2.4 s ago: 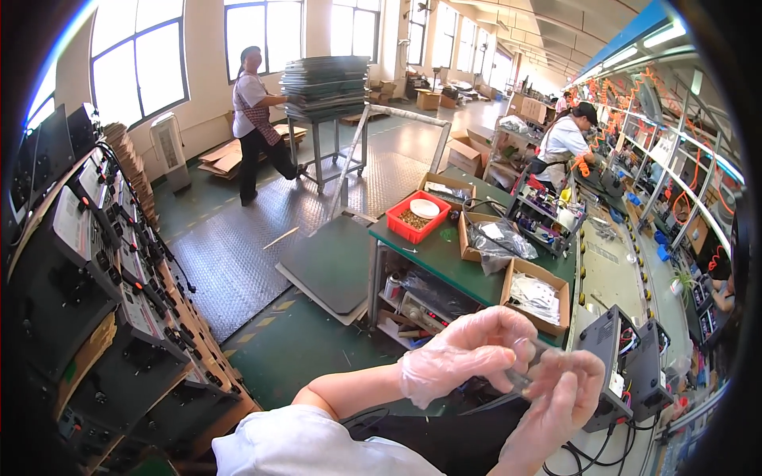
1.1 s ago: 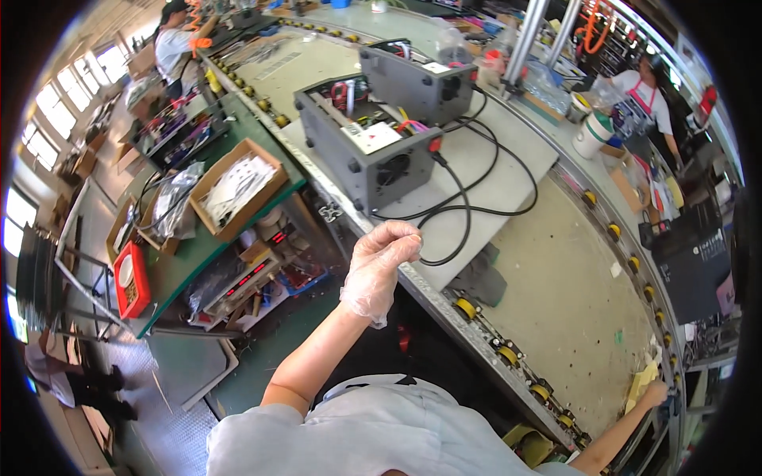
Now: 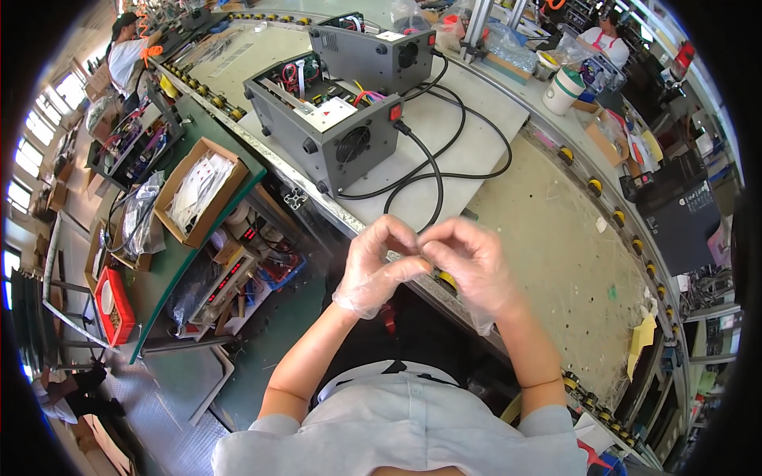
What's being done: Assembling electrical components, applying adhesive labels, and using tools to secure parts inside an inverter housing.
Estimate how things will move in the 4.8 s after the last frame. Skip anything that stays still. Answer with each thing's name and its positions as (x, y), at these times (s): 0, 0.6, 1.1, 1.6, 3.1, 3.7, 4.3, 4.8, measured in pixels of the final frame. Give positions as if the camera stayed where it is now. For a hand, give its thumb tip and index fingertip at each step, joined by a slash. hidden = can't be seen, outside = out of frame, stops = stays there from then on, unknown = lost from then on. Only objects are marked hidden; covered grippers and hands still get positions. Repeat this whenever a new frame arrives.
left hand: (431, 269)/(409, 248) (430, 246)/(421, 207) (472, 256)/(475, 218) (530, 224)/(531, 205) (550, 310)/(548, 307) (538, 230)/(527, 222) (538, 267)/(543, 251) (530, 221)/(541, 213)
right hand: (429, 250)/(424, 244) (524, 241)/(529, 237) (496, 227)/(496, 218) (542, 222)/(541, 221) (583, 228)/(575, 209) (538, 230)/(545, 224) (543, 255)/(542, 249) (532, 219)/(531, 218)

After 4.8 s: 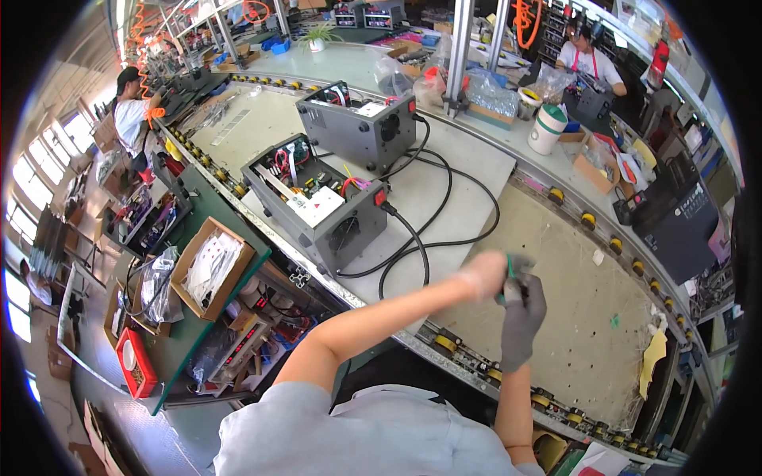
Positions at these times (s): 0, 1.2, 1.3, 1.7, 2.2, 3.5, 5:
open gray inverter housing with power cord: (316, 202) (316, 202) (316, 206) (344, 221) (416, 274) (413, 295) (413, 295)
open gray inverter housing with power cord: (357, 126) (357, 126) (357, 126) (357, 126) (357, 126) (452, 171) (513, 209)
light gray conveyor pallet board: (399, 208) (399, 208) (398, 217) (422, 235) (468, 250) stops
left hand: (515, 281)/(525, 271) (343, 217)/(327, 168) (330, 224)/(317, 187) (369, 258)/(352, 214) (402, 315)/(437, 279) (441, 188)/(462, 149) (506, 188)/(506, 160)
right hand: (514, 282)/(513, 281) (461, 274)/(463, 269) (445, 271)/(441, 266) (471, 290)/(463, 285) (498, 365)/(496, 348) (485, 260)/(487, 260) (572, 306)/(571, 300)

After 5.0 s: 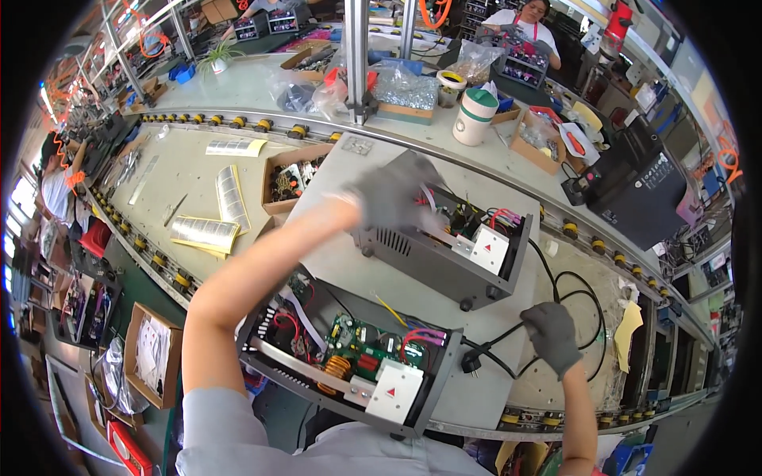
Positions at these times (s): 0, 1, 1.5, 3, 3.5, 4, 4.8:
open gray inverter housing with power cord: (350, 351) (350, 351) (350, 351) (484, 343) (489, 347) (500, 351) (507, 360)
open gray inverter housing with power cord: (443, 232) (472, 226) (495, 238) (510, 237) stops
light gray conveyor pallet board: (405, 280) (423, 275) (458, 294) stops
yellow-backed sheet of silver labels: (205, 230) (205, 230) (205, 230) (209, 236) (210, 233) (243, 273) (483, 447)
left hand: (427, 218)/(426, 178) (332, 288)/(300, 261) (343, 378)/(352, 324) (236, 243)/(225, 218) (234, 225)/(228, 215) (257, 211)/(259, 209) (467, 444)/(480, 427)
right hand: (529, 324)/(526, 319) (529, 263)/(556, 245) (504, 259)/(511, 235) (467, 387)/(494, 358) (472, 386)/(498, 358) (465, 388)/(488, 360) (483, 441)/(504, 423)

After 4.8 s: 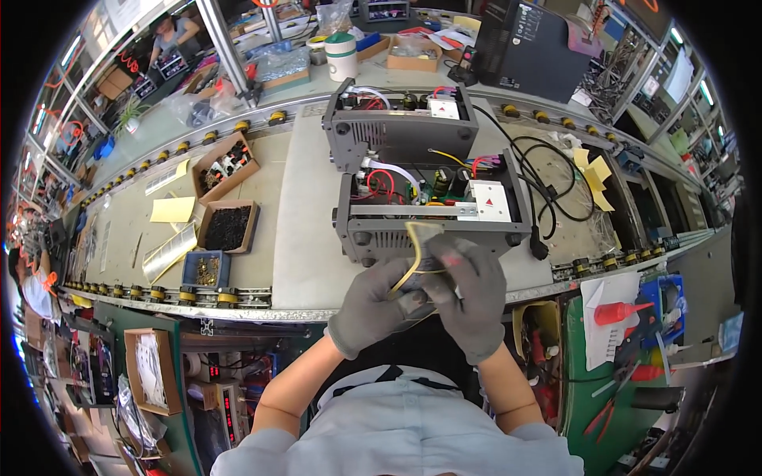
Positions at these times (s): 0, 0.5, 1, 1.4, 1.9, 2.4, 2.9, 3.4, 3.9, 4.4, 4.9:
yellow-backed sheet of silver labels: (419, 271) (381, 305) (355, 298) (358, 285) (361, 265) (408, 285) (401, 333) (421, 325) (405, 342) (377, 348) (384, 334)
silver adhesive label: hidden hidden hidden hidden (414, 252) (472, 265) (464, 289) (450, 287) (440, 304) (437, 258) (440, 254)
left hand: (425, 299)/(428, 273) (408, 301)/(407, 292) (399, 298)/(402, 285) (397, 296)/(403, 278) (406, 291)/(407, 272) (397, 312)/(425, 283) (428, 264)/(446, 334) (442, 288)/(455, 313) (434, 314)/(425, 321) (393, 319)/(393, 310) (421, 312)/(418, 266)
right hand: (428, 277)/(439, 247) (409, 285)/(414, 269) (405, 280)/(408, 268) (409, 276)/(408, 262) (417, 269)/(419, 259) (491, 260)/(480, 247) (484, 271)/(482, 265) (462, 306)/(461, 284) (447, 308)/(453, 300) (433, 265)/(449, 263) (438, 260)/(453, 260)

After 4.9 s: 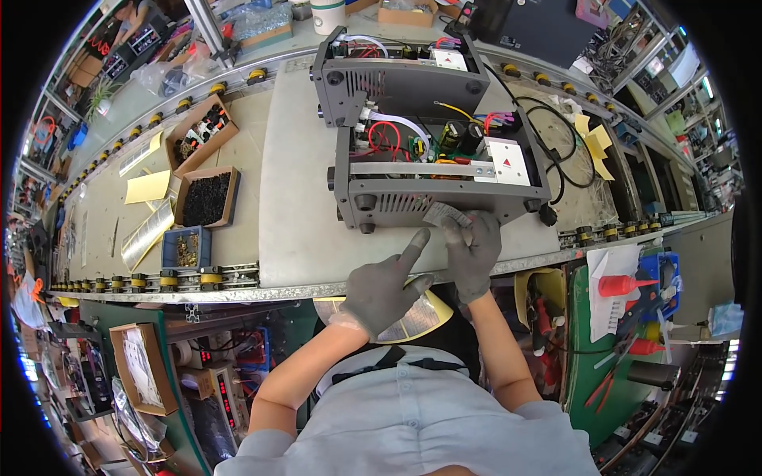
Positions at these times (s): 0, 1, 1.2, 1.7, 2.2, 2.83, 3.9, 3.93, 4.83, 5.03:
yellow-backed sheet of silver labels: (399, 319) (402, 313) (403, 305) (380, 287) (417, 308) (461, 263) (465, 269) (465, 268) (452, 254) (447, 241)
left hand: (427, 283)/(423, 231) (432, 268)/(426, 217) (432, 257)/(429, 215) (441, 243)/(433, 220) (458, 282)/(455, 255) (448, 260)/(446, 234) (456, 281)/(470, 263) (457, 281)/(471, 263) (445, 265)/(446, 252) (432, 258)/(438, 249)
right hand: (445, 224)/(460, 224) (442, 224)/(456, 222) (442, 226)/(455, 221) (464, 253)/(480, 231) (461, 225)/(450, 212) (488, 272)/(495, 237) (481, 270)/(490, 246) (466, 279)/(477, 251) (449, 270)/(464, 239) (442, 267)/(452, 232)

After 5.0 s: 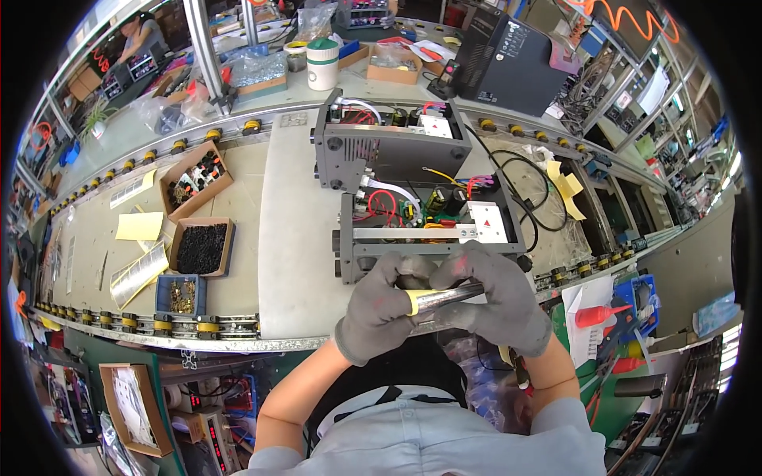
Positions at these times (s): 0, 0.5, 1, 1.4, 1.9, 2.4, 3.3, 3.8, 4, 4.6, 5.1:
open gray inverter housing with power cord: (391, 139) (391, 139) (391, 139) (391, 139) (391, 139) (395, 140) (393, 106) stops
yellow-backed sheet of silver labels: (441, 297) (413, 299) (418, 289) (431, 286) (427, 256) (458, 121) (415, 143) (420, 141) stops
left hand: (427, 311)/(433, 304) (402, 314)/(407, 304) (413, 301)/(411, 297) (434, 295)/(438, 291) (434, 222)/(424, 221) (370, 150)/(377, 124) (368, 111)/(377, 100) (367, 111)/(377, 101) (367, 111)/(376, 101) (363, 111)/(376, 99) (374, 126)/(377, 98)
right hand: (438, 319)/(446, 290) (426, 322)/(433, 294) (429, 311)/(437, 286) (446, 300)/(453, 281) (454, 172)/(465, 156) (474, 111)/(468, 96) (404, 131)/(410, 129) (411, 129)/(416, 129) stops

